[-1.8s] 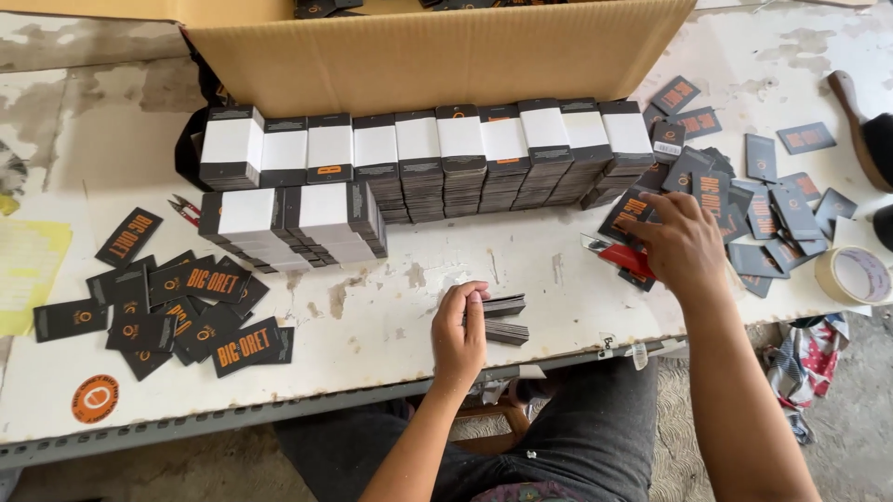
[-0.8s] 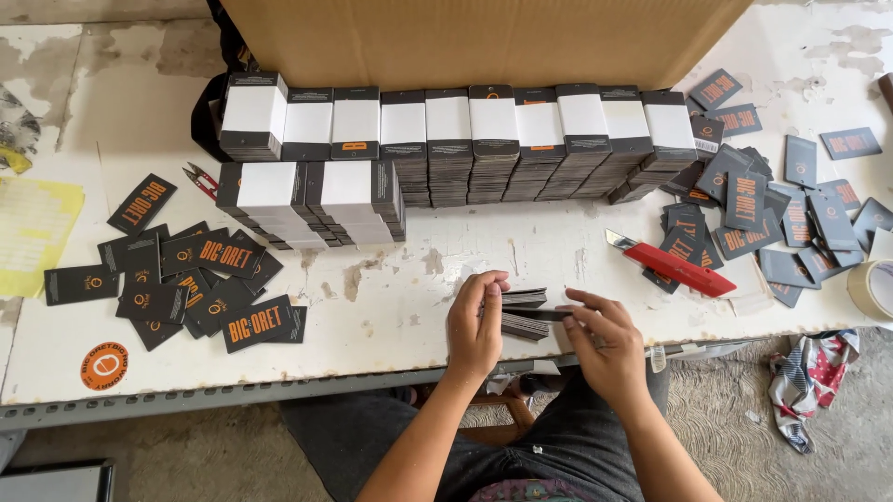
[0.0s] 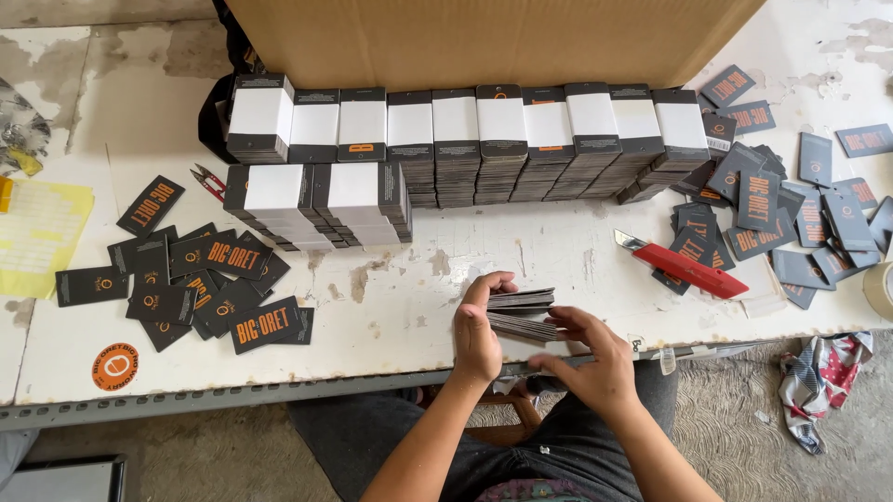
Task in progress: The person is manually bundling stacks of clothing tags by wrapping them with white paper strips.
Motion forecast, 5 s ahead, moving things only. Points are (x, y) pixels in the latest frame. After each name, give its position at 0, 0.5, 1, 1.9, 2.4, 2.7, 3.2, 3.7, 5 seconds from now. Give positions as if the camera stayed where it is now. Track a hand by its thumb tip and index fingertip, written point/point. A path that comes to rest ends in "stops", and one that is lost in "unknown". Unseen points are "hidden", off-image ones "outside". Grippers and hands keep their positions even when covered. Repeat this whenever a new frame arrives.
left hand: (457, 306)/(513, 280) (499, 288)/(515, 280) (496, 286)/(509, 262) (516, 335)/(491, 297) (507, 333)/(490, 303) (506, 332)/(489, 302) (506, 331)/(485, 290) (508, 333)/(499, 305) (485, 323)/(509, 292)
right hand: (530, 360)/(558, 310) (537, 324)/(542, 293) (530, 321)/(540, 278) (527, 324)/(536, 297) (528, 323)/(536, 299) (528, 323)/(536, 299) (528, 322)/(537, 298) (538, 323)/(547, 300) (528, 319)/(527, 287)

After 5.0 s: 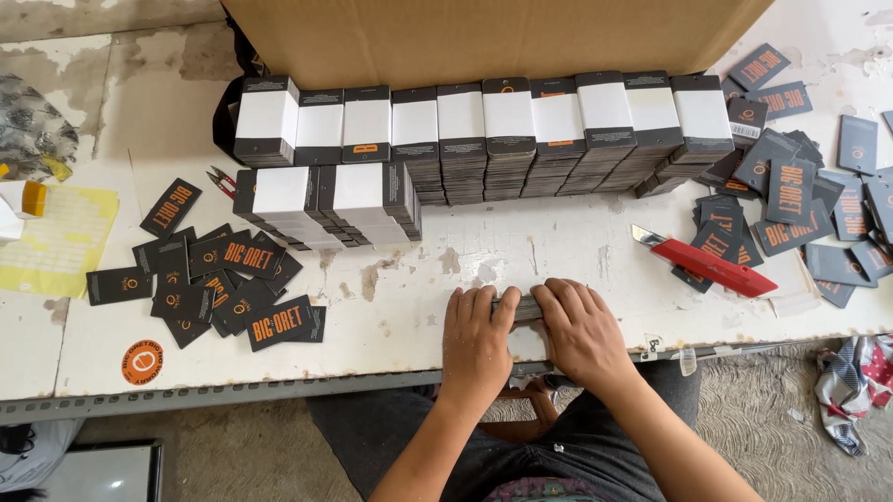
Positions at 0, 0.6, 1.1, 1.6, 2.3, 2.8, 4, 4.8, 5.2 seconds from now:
left hand: (492, 322)/(516, 292) (494, 325)/(514, 297) (493, 330)/(511, 299) (528, 326)/(502, 275) (529, 325)/(518, 294) (526, 322)/(509, 299) (526, 322)/(509, 301) (523, 321)/(518, 308) (513, 320)/(517, 309)
right hand: (536, 318)/(536, 286) (539, 319)/(539, 292) (534, 316)/(535, 288) (535, 313)/(538, 288) (537, 314)/(537, 286) (524, 332)/(541, 270) (538, 355)/(551, 271) (536, 318)/(545, 290) (537, 318)/(546, 292)

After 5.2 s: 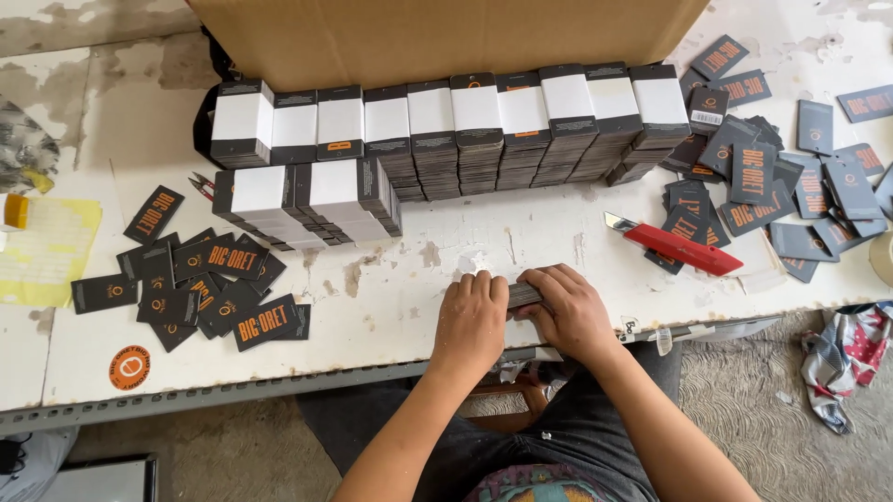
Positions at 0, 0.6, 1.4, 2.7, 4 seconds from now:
white paper strip: hidden hidden hidden (764, 260) (510, 317)
left hand: (492, 308)/(495, 297) (512, 315)/(489, 291) (506, 313)/(492, 293) (486, 312)/(488, 294) (493, 309)/(478, 298)
right hand: (514, 304)/(522, 278) (515, 304)/(522, 279) (650, 264)/(675, 243) (812, 281)/(805, 281) (531, 337)/(529, 346)

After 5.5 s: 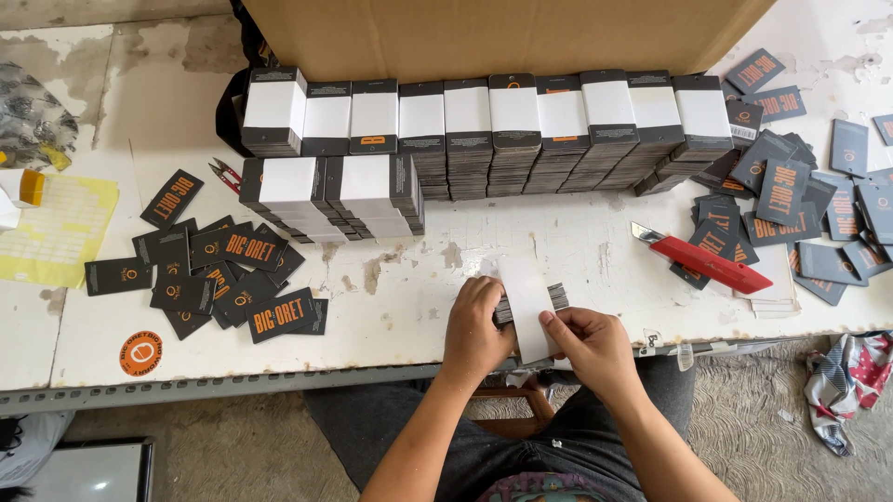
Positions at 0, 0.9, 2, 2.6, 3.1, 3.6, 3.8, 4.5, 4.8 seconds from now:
left hand: (502, 320)/(505, 307) (502, 324)/(502, 316) (506, 321)/(506, 308) (511, 318)/(511, 287) (513, 316)/(514, 286) (514, 321)/(522, 295) (518, 323)/(521, 296) (537, 319)/(525, 296) (526, 327)/(515, 303)
right hand: (547, 316)/(543, 329) (546, 314)/(539, 291) (526, 310)/(528, 293) (524, 313)/(530, 297) (524, 312)/(531, 296) (523, 315)/(534, 290) (524, 317)/(533, 293) (526, 326)/(534, 292) (527, 326)/(538, 295)

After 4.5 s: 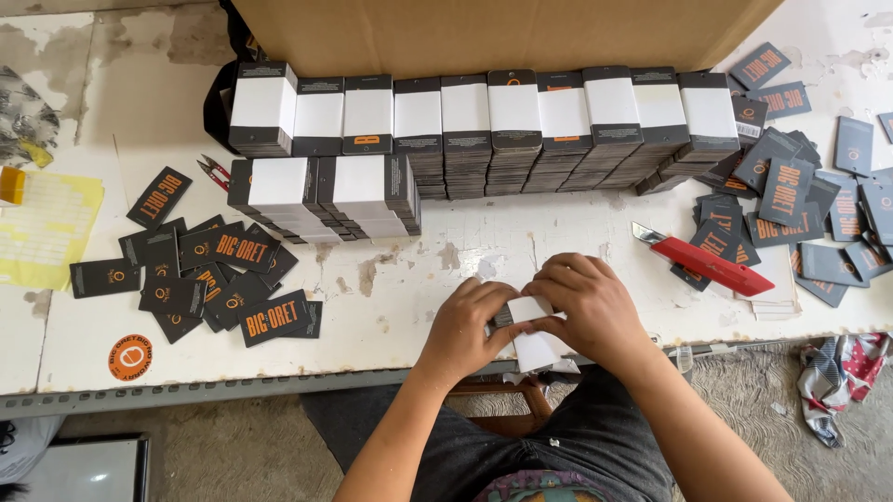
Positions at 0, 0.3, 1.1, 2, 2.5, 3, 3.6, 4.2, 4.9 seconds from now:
stack of black clothing tags: (525, 311) (529, 309) (529, 319) (540, 383) (530, 387) (529, 381) (555, 416) (520, 329) (508, 330)
white paper strip: (532, 323) (530, 309) (543, 332) (537, 393) (527, 396) (527, 391) (544, 414) (519, 329) (506, 328)
left hand: (534, 325)/(522, 301) (523, 331)/(512, 306) (533, 340)/(523, 325) (530, 398)/(547, 374) (517, 397)/(537, 375) (518, 391)/(532, 367) (545, 444)/(549, 408) (494, 338)/(507, 322) (519, 346)/(504, 302)
right hand: (523, 330)/(531, 296) (524, 329)/(535, 297) (576, 343)/(575, 310) (572, 390)/(573, 371) (562, 395)/(564, 378) (563, 362)/(556, 370) (557, 391)/(550, 364) (519, 340)/(519, 309) (515, 326)/(517, 324)

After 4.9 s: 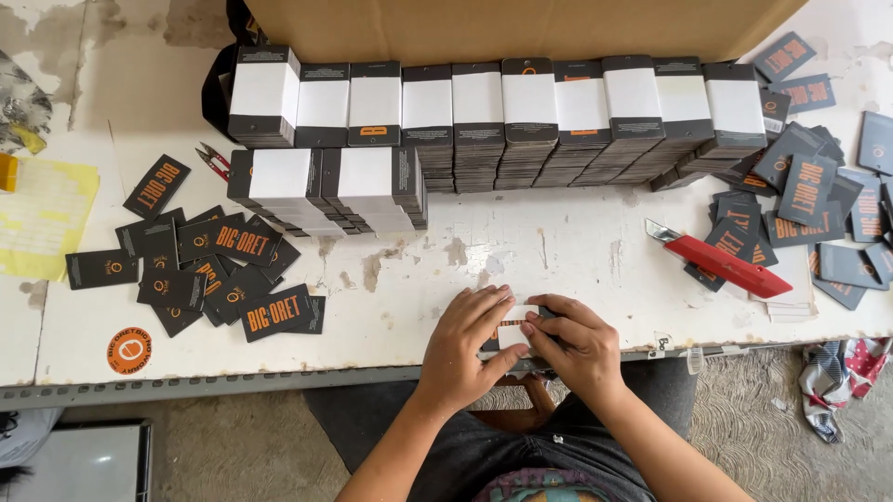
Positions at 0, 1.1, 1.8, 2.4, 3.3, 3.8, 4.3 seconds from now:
stack of black clothing tags: (518, 330) (520, 331) (513, 333) (520, 337) (512, 329) (493, 325) (429, 325)
white paper strip: (516, 328) (520, 326) (508, 322) (522, 332) (511, 324) (493, 323) (429, 325)
left hand: (530, 348)/(515, 302) (519, 324)/(520, 317) (520, 329)/(520, 329) (519, 327)/(519, 325) (520, 330)/(520, 328) (484, 330)/(488, 329) (423, 329)/(423, 325)
right hand: (525, 326)/(528, 323) (517, 341)/(516, 322) (509, 351)/(517, 329) (515, 365)/(524, 327) (518, 326)/(522, 327) (684, 271)/(633, 275) outside/(838, 286)

